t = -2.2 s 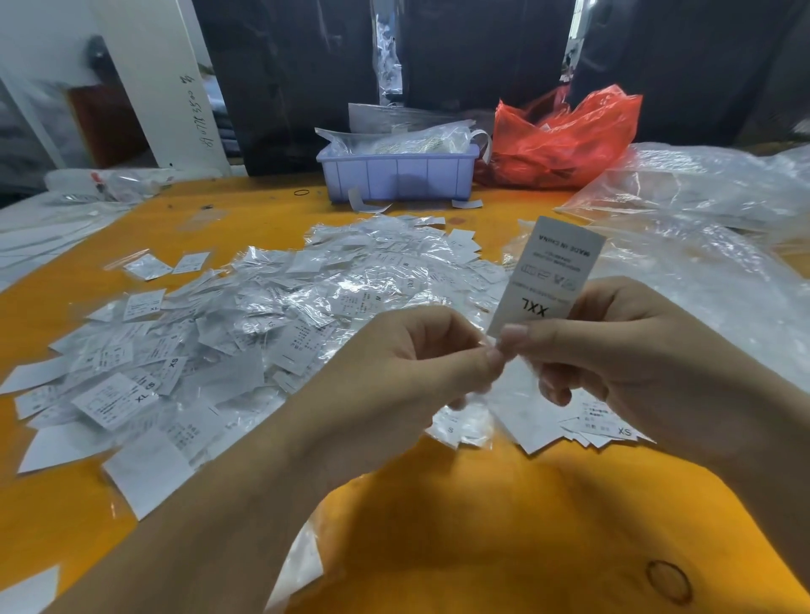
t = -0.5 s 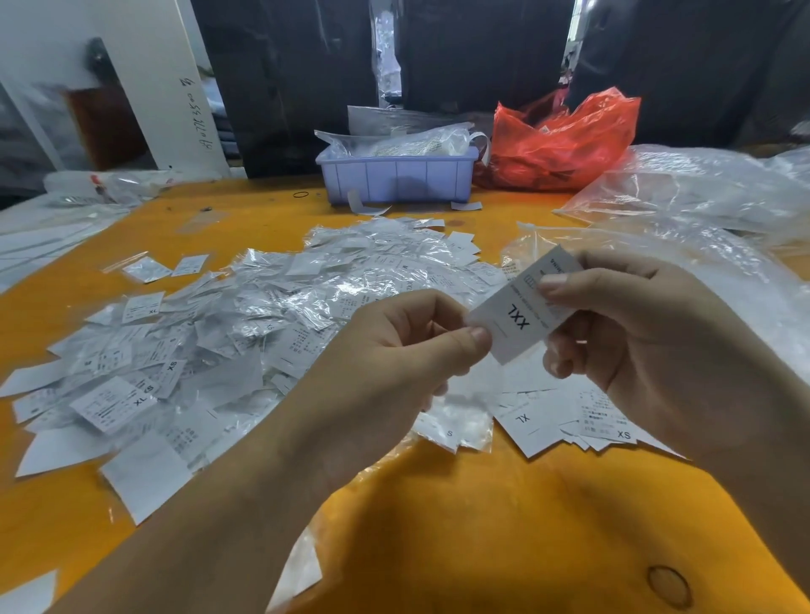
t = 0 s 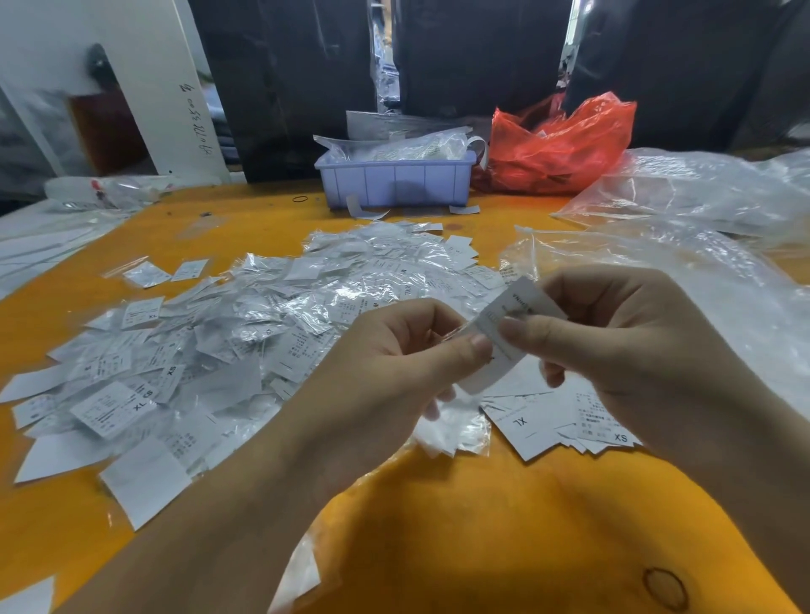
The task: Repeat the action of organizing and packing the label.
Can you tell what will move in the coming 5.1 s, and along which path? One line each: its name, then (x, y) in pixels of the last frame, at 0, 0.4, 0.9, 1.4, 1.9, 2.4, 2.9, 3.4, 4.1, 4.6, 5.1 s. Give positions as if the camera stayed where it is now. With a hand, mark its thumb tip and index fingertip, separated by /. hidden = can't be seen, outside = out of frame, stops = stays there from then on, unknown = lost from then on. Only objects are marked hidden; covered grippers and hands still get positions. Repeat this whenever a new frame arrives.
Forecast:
white XXL label in clear sleeve: (504, 334) (470, 362) (463, 358) (459, 362) hidden hidden hidden hidden hidden hidden hidden
white S size label: hidden hidden hidden hidden (500, 377) (500, 382) (510, 378) (530, 389) (506, 372) (485, 344) (451, 312)
small clear plastic sleeve: hidden hidden hidden hidden hidden hidden hidden hidden hidden (569, 298) (536, 271)
left hand: (492, 346)/(494, 365) (489, 336)/(490, 360) (489, 323)/(480, 325) (475, 340)/(467, 313) (398, 330)/(391, 301) (485, 387)/(481, 341) (478, 361)/(475, 376) (494, 371)/(496, 388) (475, 355)/(482, 370) (446, 336)/(463, 361) (411, 315)/(428, 324)
right hand: (487, 330)/(491, 330) (511, 326)/(480, 338) (503, 340)/(480, 342) (495, 324)/(484, 340) (514, 347)/(496, 348) (543, 400)/(563, 398) (563, 328)/(555, 313) (555, 346)/(573, 337) (543, 367)/(569, 357) (547, 299)/(549, 270) (529, 311)/(532, 251)

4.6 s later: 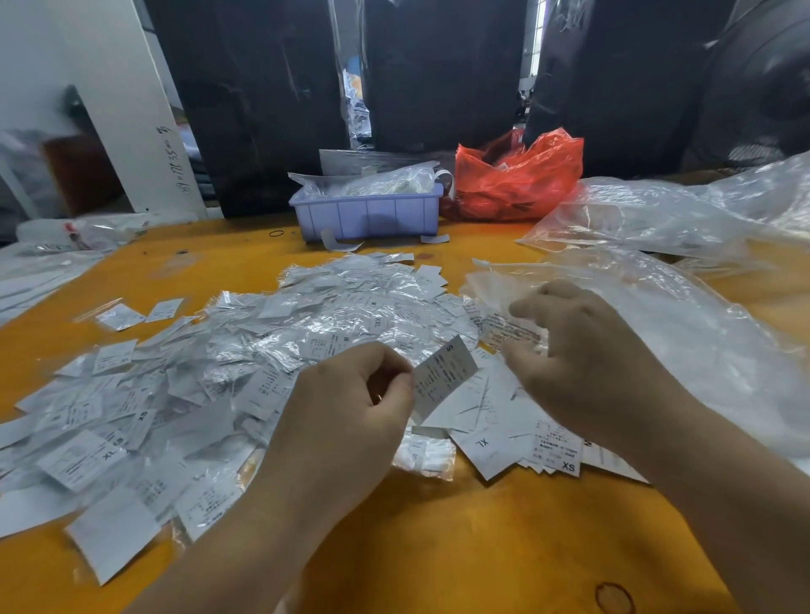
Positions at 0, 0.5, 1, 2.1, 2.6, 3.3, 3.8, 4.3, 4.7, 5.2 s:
white S size label: (440, 377) (408, 348) (381, 380) hidden hidden (415, 359) (407, 379) (425, 405) (442, 424) (438, 418)
small clear plastic sleeve: (521, 327) (486, 306) (452, 318) (508, 340) (445, 389) (492, 331) (486, 332) (491, 335) (491, 341) (482, 340)
left hand: (408, 370)/(423, 393) (374, 351)/(389, 359) (361, 363)/(394, 358) (422, 359)/(406, 406) (454, 396)/(418, 426) (392, 371)/(422, 377) (399, 374)/(390, 406) (413, 402)/(434, 384) (442, 414)/(463, 412) (456, 391)/(455, 406)
right hand: (501, 329)/(503, 301) (480, 343)/(483, 286) (471, 354)/(447, 345) (510, 364)/(506, 353) (431, 413)/(435, 415) (499, 360)/(562, 358) (479, 353)/(455, 333) (479, 349)/(465, 327) (479, 340)/(457, 333) (476, 334)/(470, 333)

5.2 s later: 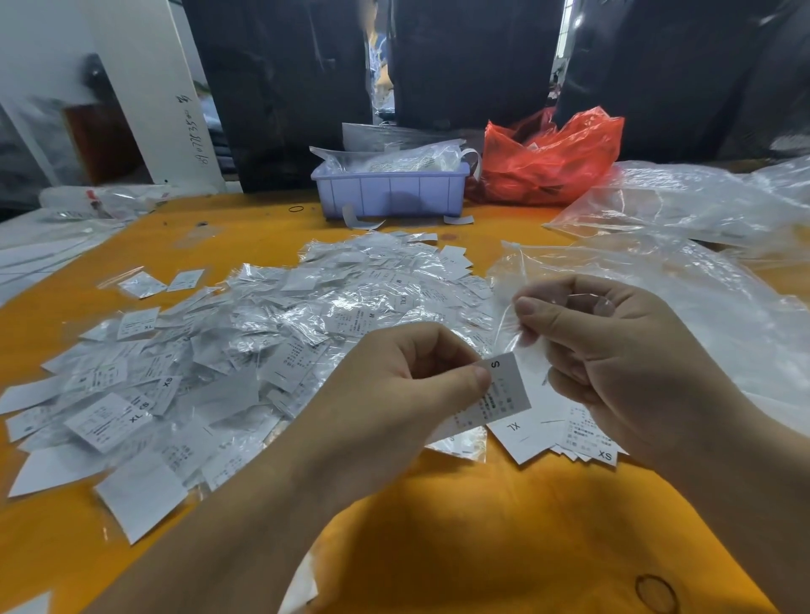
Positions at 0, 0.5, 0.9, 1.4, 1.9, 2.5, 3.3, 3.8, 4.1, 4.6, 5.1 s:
white S size label: (482, 396) (470, 389) (459, 373) (462, 373) (459, 372) (455, 360) (457, 367) (451, 353) (443, 346) (472, 366) (465, 361)
small clear plastic sleeve: (525, 319) (520, 319) (517, 313) (519, 313) (510, 316) (507, 324) (511, 328) (497, 320) (496, 317) (504, 323) (510, 333)
left hand: (499, 370)/(497, 385) (478, 367)/(482, 383) (462, 350)/(469, 366) (464, 353)/(468, 369) (460, 350)/(464, 367) (463, 344)/(461, 358) (469, 339)/(476, 351) (446, 329)/(453, 346) (438, 324)/(446, 340) (476, 344)/(476, 366) (464, 340)/(469, 356)
right hand: (520, 311)/(511, 311) (519, 307)/(506, 312) (506, 328)/(497, 306) (503, 312)/(509, 308) (492, 342)/(491, 301) (498, 368)/(478, 305) (496, 371)/(479, 324) (495, 340)/(487, 356) (500, 340)/(489, 343) (498, 346)/(485, 349) (489, 374)/(472, 365)

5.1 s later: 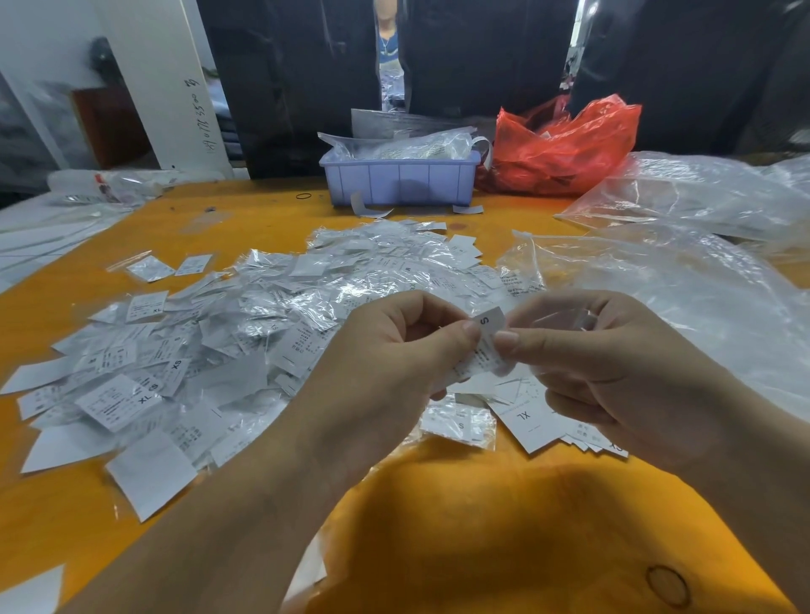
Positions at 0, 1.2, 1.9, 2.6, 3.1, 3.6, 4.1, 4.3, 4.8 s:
white S size label: (478, 347) (514, 318) (524, 311) (536, 311) (501, 313) hidden hidden hidden hidden
small clear plastic sleeve: (525, 319) (518, 317) (524, 311) (536, 311) (501, 313) hidden hidden hidden hidden
white M size label: hidden (463, 375) (463, 375) (463, 375) (463, 375) (463, 375) (490, 372) (490, 365) (497, 346)
white XL label with dense print: hidden hidden hidden hidden hidden hidden hidden (479, 390) (463, 420)
left hand: (478, 327)/(482, 342) (465, 330)/(486, 325) (474, 323)/(488, 333) (473, 328)/(492, 344) (451, 319)/(459, 341) (381, 308)/(359, 301) (466, 354)/(451, 362) (465, 353)/(450, 361) (489, 336)/(464, 318)
right hand: (504, 360)/(484, 352) (512, 333)/(495, 332) (515, 326)/(497, 321) (508, 346)/(487, 356) (507, 366)/(476, 348) (513, 379)/(517, 361) (495, 389)/(505, 372) (507, 367)/(513, 382) (518, 350)/(510, 349)

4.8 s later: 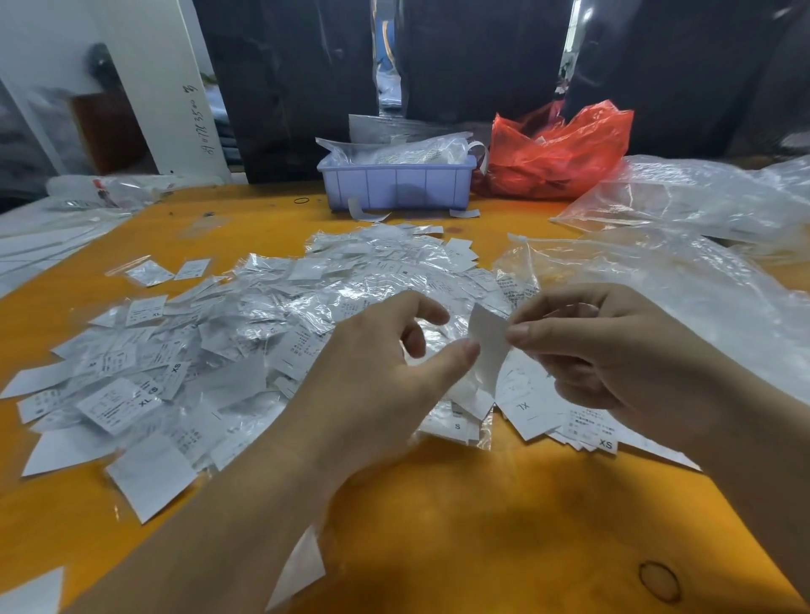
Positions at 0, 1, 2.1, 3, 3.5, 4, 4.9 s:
white M size label: (487, 347) (404, 322) (443, 348) (458, 355) (493, 368) (505, 393) (485, 384)
small clear plastic sleeve: hidden (532, 310) (511, 308) (501, 300) (518, 268) (507, 284) (504, 300)
left hand: (484, 338)/(460, 320) (426, 325)/(438, 317) (465, 327)/(464, 264) (463, 333)/(496, 324) (491, 354)/(521, 357) (506, 362)/(540, 373) (483, 351)/(490, 389)
right hand: (512, 352)/(505, 350) (526, 342)/(510, 310) (506, 355)/(482, 288) (499, 366)/(508, 359) (532, 301)/(519, 316) (511, 319)/(520, 339) (508, 339)/(501, 349)

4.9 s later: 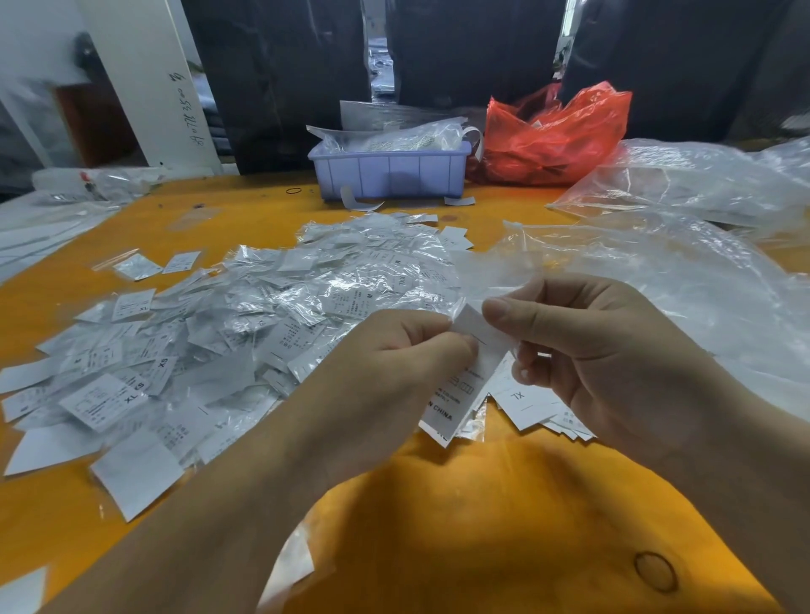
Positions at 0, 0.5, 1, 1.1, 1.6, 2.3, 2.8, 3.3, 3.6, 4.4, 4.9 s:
white M size label: (466, 373) (464, 336) (502, 292) (505, 288) (507, 297) (405, 285) hidden hidden hidden hidden hidden
small clear plastic sleeve: (494, 286) (504, 280) (504, 288) (505, 288) (507, 297) (405, 285) hidden hidden hidden hidden hidden
white XL size label: (519, 398) (519, 398) (519, 398) (519, 398) (519, 398) (519, 398) (517, 385) (524, 315) (486, 318) (491, 371) (517, 379)
white XL label with dense print: (448, 407) (448, 407) (448, 407) (448, 407) (448, 407) (448, 407) (448, 407) (469, 365) (459, 385) hidden hidden
left hand: (473, 340)/(483, 378) (478, 318)/(486, 356) (462, 318)/(473, 341) (465, 316)/(474, 340) (471, 313)/(483, 320) (405, 289)/(401, 303) (420, 359)/(433, 365) (469, 366)/(458, 375) (475, 322)/(470, 348) (469, 336)/(462, 358) (475, 343)/(470, 367)
right hand: (498, 327)/(492, 337) (492, 328)/(486, 336) (495, 313)/(479, 318) (492, 319)/(476, 319) (466, 337)/(451, 329) (501, 373)/(505, 339) (496, 403)/(513, 376) (505, 338)/(509, 281) (482, 353)/(477, 300) (524, 345)/(567, 344) (527, 361)/(594, 371)

